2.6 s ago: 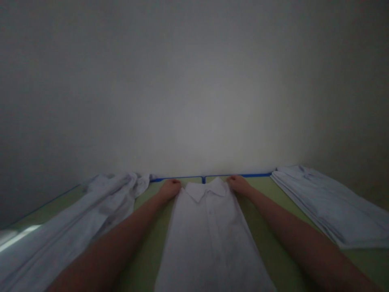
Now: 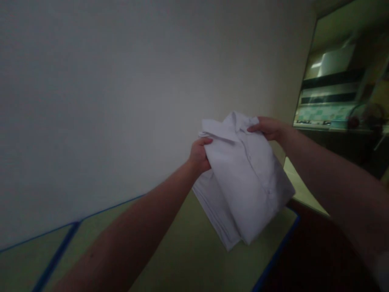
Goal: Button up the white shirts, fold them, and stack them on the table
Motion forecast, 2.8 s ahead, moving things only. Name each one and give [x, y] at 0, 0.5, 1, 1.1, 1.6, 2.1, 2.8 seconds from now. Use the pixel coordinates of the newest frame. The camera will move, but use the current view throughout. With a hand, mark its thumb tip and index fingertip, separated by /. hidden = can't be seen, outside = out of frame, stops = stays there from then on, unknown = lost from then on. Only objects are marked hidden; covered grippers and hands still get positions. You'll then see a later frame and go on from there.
folded white shirt: [246, 172] [237, 182] [245, 180] [249, 181] [259, 181] [269, 178] [283, 176]
right hand: [247, 134]/[242, 130] [233, 159]/[233, 161] [273, 179]/[270, 177] [279, 181]/[275, 177] [301, 182]/[302, 180] [313, 178]/[317, 182] [337, 180]/[341, 185]

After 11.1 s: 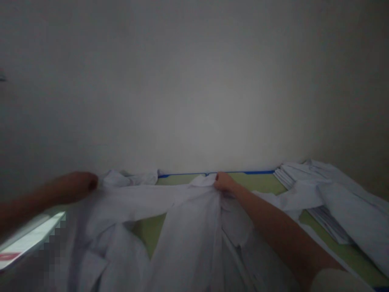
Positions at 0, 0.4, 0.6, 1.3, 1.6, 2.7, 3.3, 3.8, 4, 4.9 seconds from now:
long-sleeved white shirt: [207, 239] [211, 234] [211, 232] [214, 226] [216, 227] [216, 223] [219, 225] [223, 218] stops
right hand: [218, 183]/[217, 181] [214, 180]/[214, 176] [198, 187]/[199, 179] [216, 192]/[215, 186] [232, 181]/[232, 183] [219, 185]/[225, 186] [233, 168]/[231, 171] [233, 168]/[230, 170] [230, 170]/[228, 172] [224, 179]/[222, 179]

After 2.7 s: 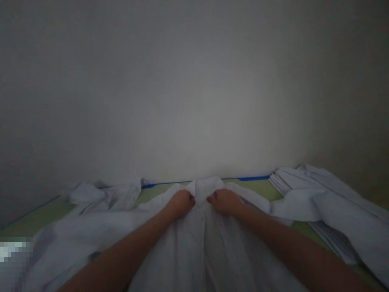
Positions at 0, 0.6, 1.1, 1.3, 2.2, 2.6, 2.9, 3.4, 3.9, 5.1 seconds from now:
long-sleeved white shirt: [205, 247] [209, 249] [214, 240] [213, 241] [213, 245] [212, 245] [213, 244] [213, 243] [213, 240] [210, 231]
left hand: [194, 201]/[191, 205] [196, 175]/[194, 177] [212, 181]/[212, 186] [213, 187]/[215, 189] [213, 190]/[215, 189] [214, 193]/[217, 193] [214, 193]/[217, 194] [213, 191]/[217, 192] [212, 187]/[212, 186] [209, 183]/[210, 174]
right hand: [211, 200]/[217, 200] [227, 179]/[224, 181] [226, 179]/[223, 180] [223, 181]/[220, 182] [216, 192]/[214, 192] [217, 194]/[215, 196] [218, 195]/[215, 196] [215, 191]/[216, 196] [214, 189]/[214, 190] [216, 183]/[214, 185]

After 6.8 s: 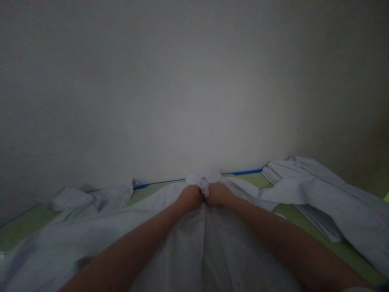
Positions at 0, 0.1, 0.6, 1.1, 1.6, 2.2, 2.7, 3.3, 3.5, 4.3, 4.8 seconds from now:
long-sleeved white shirt: [208, 242] [208, 242] [209, 243] [211, 236] [212, 241] [212, 238] [212, 238] [211, 236] stops
left hand: [203, 196]/[200, 199] [203, 195]/[201, 198] [204, 194]/[203, 193] [205, 195]/[206, 197] [209, 196]/[208, 197] [210, 191]/[210, 190] [210, 192]/[208, 190] [206, 190]/[204, 192] [205, 190]/[203, 191] [207, 190]/[203, 187] [207, 188]/[206, 188]
right hand: [205, 200]/[211, 195] [206, 200]/[211, 194] [213, 192]/[213, 194] [211, 193]/[211, 195] [212, 192]/[211, 193] [212, 192]/[211, 194] [212, 189]/[211, 191] [213, 189]/[212, 195] [213, 189]/[211, 191] [210, 190]/[208, 189] [209, 190]/[206, 189]

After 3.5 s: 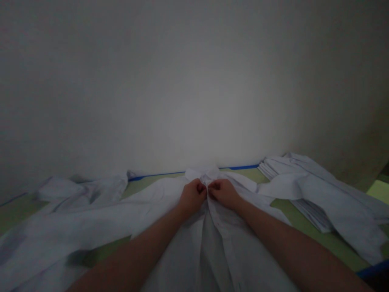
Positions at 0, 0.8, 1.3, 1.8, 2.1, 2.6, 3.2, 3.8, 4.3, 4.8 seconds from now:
long-sleeved white shirt: [208, 239] [207, 238] [206, 238] [206, 238] [206, 239] [205, 241] [205, 249] [205, 267] [206, 270] [207, 272]
left hand: [203, 191]/[201, 193] [205, 191]/[201, 188] [206, 190]/[205, 190] [205, 190]/[203, 187] [205, 192]/[203, 187] [202, 196]/[203, 192] [195, 215]/[196, 212] [197, 227]/[201, 228] [202, 232]/[204, 237] [205, 236]/[208, 240]
right hand: [211, 191]/[209, 193] [208, 191]/[206, 190] [208, 192]/[204, 190] [207, 191]/[206, 190] [207, 192]/[207, 192] [210, 194]/[208, 197] [205, 195]/[205, 193] [207, 227]/[217, 228] [219, 222]/[220, 229] [217, 227]/[217, 232]

